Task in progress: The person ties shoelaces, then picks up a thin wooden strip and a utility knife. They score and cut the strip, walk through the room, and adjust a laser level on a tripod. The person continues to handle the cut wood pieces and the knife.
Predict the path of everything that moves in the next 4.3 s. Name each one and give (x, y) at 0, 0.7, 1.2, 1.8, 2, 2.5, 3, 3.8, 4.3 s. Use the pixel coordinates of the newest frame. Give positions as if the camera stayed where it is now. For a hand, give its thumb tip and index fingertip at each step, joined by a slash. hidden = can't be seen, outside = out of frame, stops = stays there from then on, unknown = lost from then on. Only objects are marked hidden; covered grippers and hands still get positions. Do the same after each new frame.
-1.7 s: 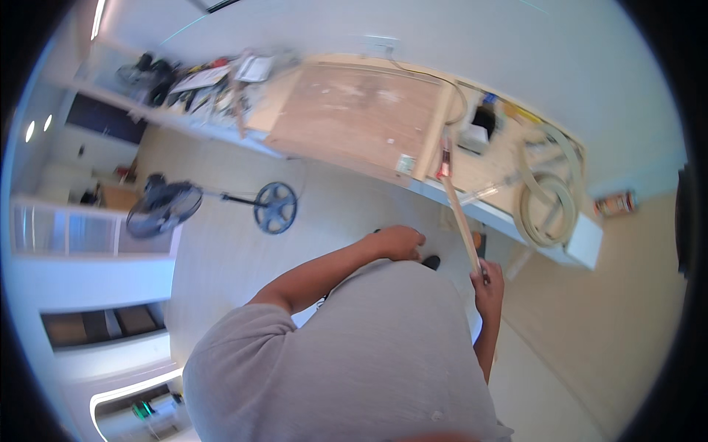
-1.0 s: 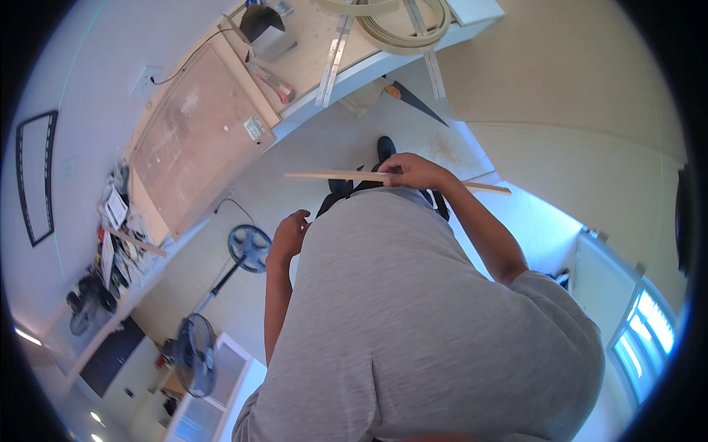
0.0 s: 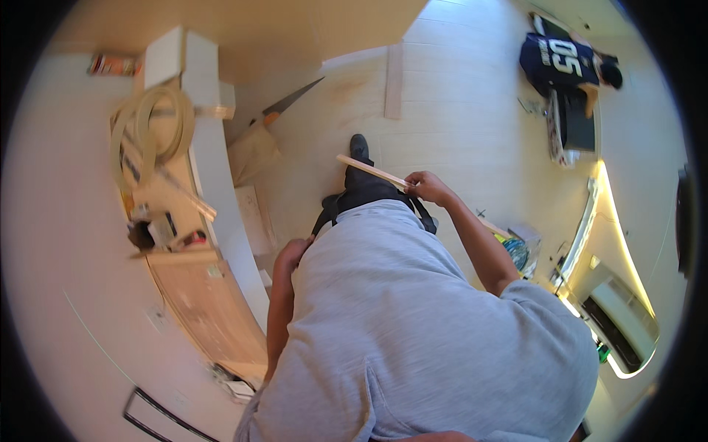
thin wooden strip: (420, 190) (415, 217) (418, 215) (419, 151) (422, 142) (415, 101) (399, 144) (376, 152) (373, 134)
left hand: (312, 238)/(311, 250) (296, 203)/(287, 209) (293, 188)/(283, 194) (315, 150)/(312, 157) (312, 158)/(309, 165) (297, 170)/(295, 176) (303, 185)/(301, 186) (269, 130)/(262, 124) (266, 132)/(260, 129)
right hand: (405, 191)/(405, 187) (401, 199)/(401, 199) (406, 209)/(415, 203) (402, 148)/(408, 139) (405, 140)/(411, 129) (401, 108)/(404, 91) (392, 149)/(395, 135) (380, 159)/(379, 146) (373, 141)/(373, 128)

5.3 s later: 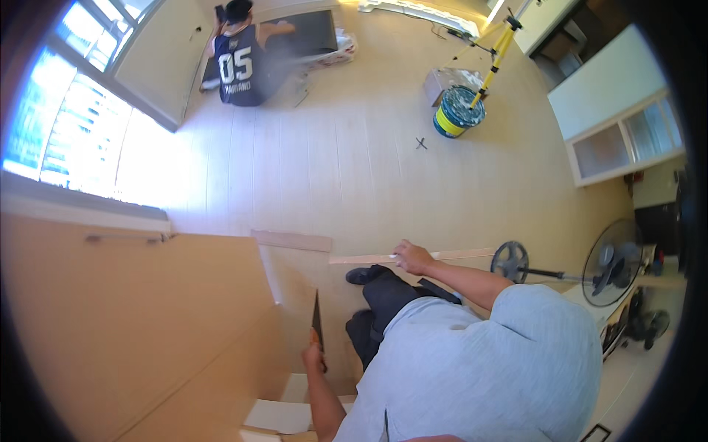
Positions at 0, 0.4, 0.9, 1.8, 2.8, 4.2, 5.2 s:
thin wooden strip: (412, 256) (434, 270) (453, 267) (468, 133) (460, 83) (387, 252) (510, 224)
hand saw with orange handle: (317, 326) (322, 319) (332, 269) (386, 99) (439, 63) (516, 137) (566, 120)
left hand: (318, 345)/(320, 348) (315, 342)/(314, 336) (305, 290)/(304, 284) (380, 101)/(383, 101) (422, 58)/(431, 61) (481, 130)/(475, 126) (545, 126)/(539, 123)
right hand: (395, 269)/(392, 258) (421, 269)/(421, 260) (447, 266)/(451, 260) (459, 121)/(465, 117) (449, 72)/(456, 71) (388, 246)/(388, 250) (513, 222)/(510, 223)

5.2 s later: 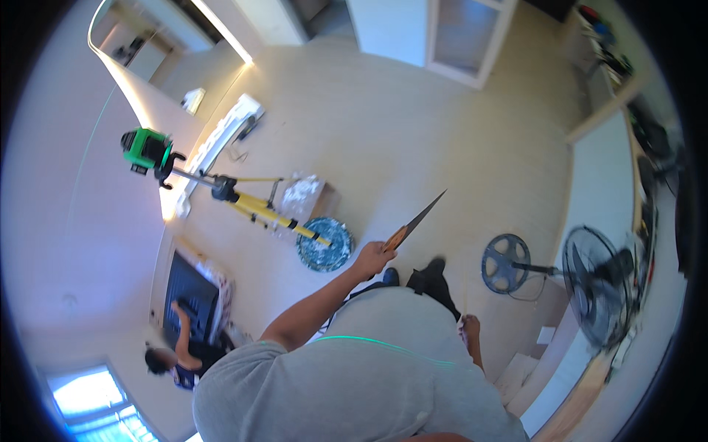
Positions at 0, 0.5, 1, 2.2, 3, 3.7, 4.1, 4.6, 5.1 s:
thin wooden strip: (462, 320) (490, 203) (466, 128) (369, 197) (387, 339) (419, 392) (437, 391) (429, 392) (404, 357)
hand saw with orange handle: (409, 227) (384, 110) (338, 77) (520, 285) outside (563, 440) (559, 434) outside hidden
left hand: (396, 253)/(388, 257) (385, 164)/(381, 173) (352, 117)/(349, 128) (492, 267)/(495, 274) (554, 414)/(561, 416) (570, 403)/(573, 410) (573, 399)/(576, 403) outside (400, 410)/(392, 407)
right hand: (463, 316)/(462, 318) (488, 200)/(485, 202) (459, 122)/(457, 127) (373, 193)/(375, 198) (388, 332)/(391, 331) (419, 391)/(422, 390) (440, 392)/(442, 389) (428, 397)/(420, 394) (400, 365)/(392, 360)

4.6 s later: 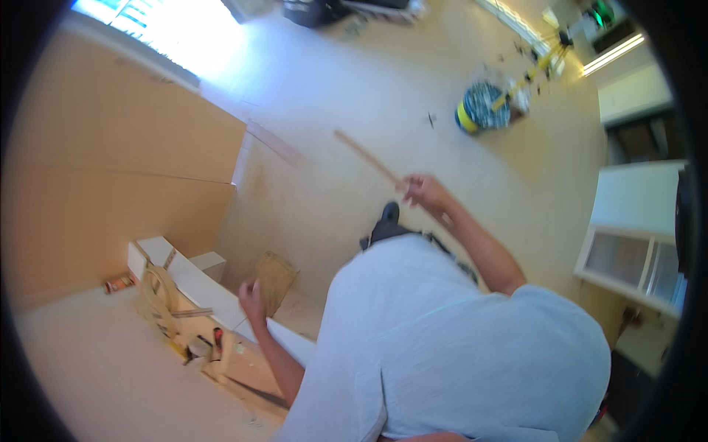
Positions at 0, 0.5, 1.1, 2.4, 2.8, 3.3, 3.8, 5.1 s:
thin wooden strip: (409, 190) (486, 149) (529, 157) (571, 226) (602, 195) (627, 165) (637, 152) (655, 171)
left hand: (257, 282)/(254, 284) (383, 156)/(379, 148) (524, 114)/(521, 128) (613, 140)/(607, 142) (622, 124)/(620, 121) (595, 98)/(594, 98) (611, 94)/(607, 93) (645, 171)/(642, 169)
right hand: (405, 189)/(400, 181) (479, 145)/(479, 139) (525, 153)/(530, 148) (570, 219)/(566, 224) (582, 195)/(580, 196) (628, 159)/(625, 160) (638, 151)/(635, 150) (655, 168)/(654, 172)

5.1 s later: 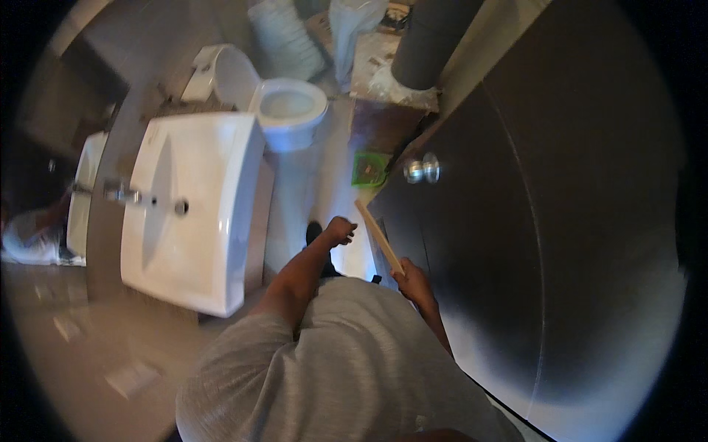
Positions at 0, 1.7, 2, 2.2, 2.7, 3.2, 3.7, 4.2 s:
thin wooden strip: (402, 274) hidden hidden hidden (331, 240) (319, 244) (324, 285) (330, 296)
left hand: (356, 224)/(353, 230) outside outside outside outside (432, 49)/(432, 52) (378, 161)/(379, 163) (396, 214)/(395, 214)
right hand: (392, 274)/(398, 267) (328, 244)/(327, 247) (350, 243)/(349, 245) (356, 243)/(355, 245) (331, 232)/(328, 235) (332, 227)/(333, 231) (338, 277)/(338, 277) (334, 294)/(330, 290)

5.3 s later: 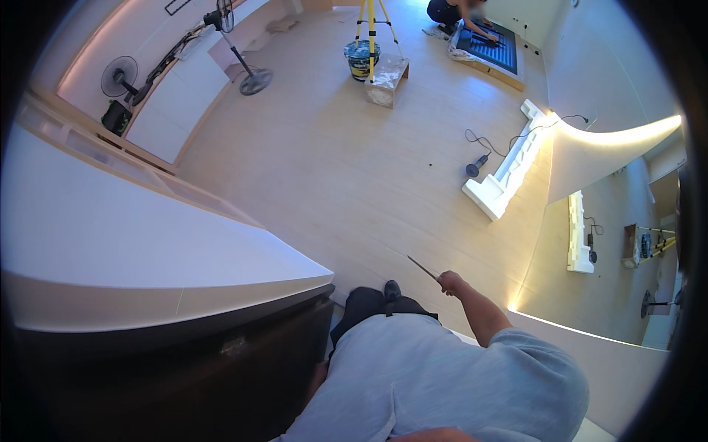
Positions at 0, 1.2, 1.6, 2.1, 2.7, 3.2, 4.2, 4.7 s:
thin wooden strip: (445, 284) (439, 156) (458, 123) (461, 121) hidden hidden (463, 99) (472, 115)
green laser level on yellow tripod: (371, 17) (371, 17) (371, 17) outside outside outside outside outside
left hand: (328, 361)/(329, 363) (323, 178)/(321, 180) (368, 28)/(358, 28) outside outside outside outside (448, 8)/(440, 7)
right hand: (434, 278)/(439, 288) (429, 142)/(430, 150) (452, 111)/(452, 118) (458, 119)/(458, 125) (455, 106)/(454, 112) (463, 105)/(468, 110) (460, 94)/(459, 100) (471, 111)/(469, 116)

